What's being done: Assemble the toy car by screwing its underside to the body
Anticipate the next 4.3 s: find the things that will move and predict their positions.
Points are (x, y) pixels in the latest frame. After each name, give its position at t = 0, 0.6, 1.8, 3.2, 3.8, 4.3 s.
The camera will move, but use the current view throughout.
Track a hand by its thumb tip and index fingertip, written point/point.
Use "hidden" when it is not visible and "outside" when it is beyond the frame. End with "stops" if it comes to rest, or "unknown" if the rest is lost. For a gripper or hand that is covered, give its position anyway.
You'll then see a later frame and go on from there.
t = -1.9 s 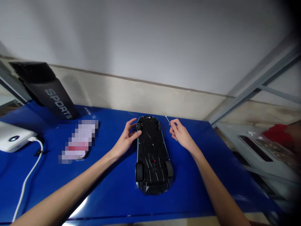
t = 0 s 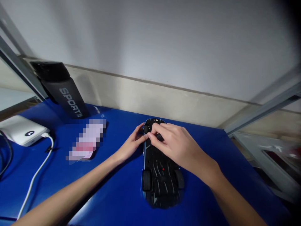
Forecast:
right hand: (152, 134)/(156, 139) (152, 134)/(155, 140) (153, 135)/(157, 140) (152, 135)/(151, 133) stops

